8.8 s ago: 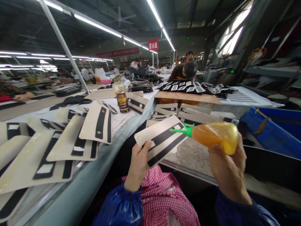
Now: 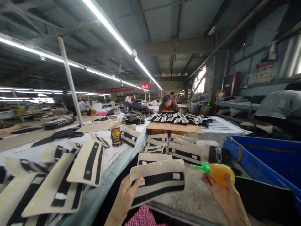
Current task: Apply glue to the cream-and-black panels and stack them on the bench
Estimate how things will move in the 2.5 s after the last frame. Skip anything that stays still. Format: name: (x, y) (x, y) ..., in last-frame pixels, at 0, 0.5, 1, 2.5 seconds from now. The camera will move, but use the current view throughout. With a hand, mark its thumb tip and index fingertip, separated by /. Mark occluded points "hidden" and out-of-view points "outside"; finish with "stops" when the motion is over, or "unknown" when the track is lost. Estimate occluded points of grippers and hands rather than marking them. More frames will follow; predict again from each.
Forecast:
amber glue bottle with green nozzle: (219, 173) (198, 189) (220, 172) (254, 170)
cream panel with black stripes: (158, 181) (166, 183) (190, 153) (190, 153)
left hand: (143, 174)/(145, 170) (157, 172)/(157, 170) (153, 178)/(152, 174) outside
right hand: (227, 170)/(217, 167) (205, 179)/(192, 176) (224, 170)/(220, 170) (266, 170)/(249, 162)

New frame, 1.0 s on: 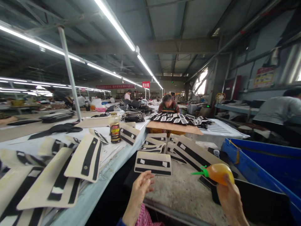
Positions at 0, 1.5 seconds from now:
amber glue bottle with green nozzle: (219, 174) (253, 174)
left hand: (151, 176)/(150, 173) outside
right hand: (223, 172)/(219, 172) (265, 174)/(249, 166)

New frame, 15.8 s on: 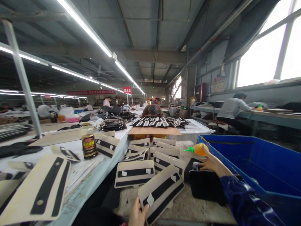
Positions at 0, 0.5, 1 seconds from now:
amber glue bottle with green nozzle: (200, 150) (202, 146) (204, 141)
cream panel with black stripes: (161, 191) (165, 188) (169, 185)

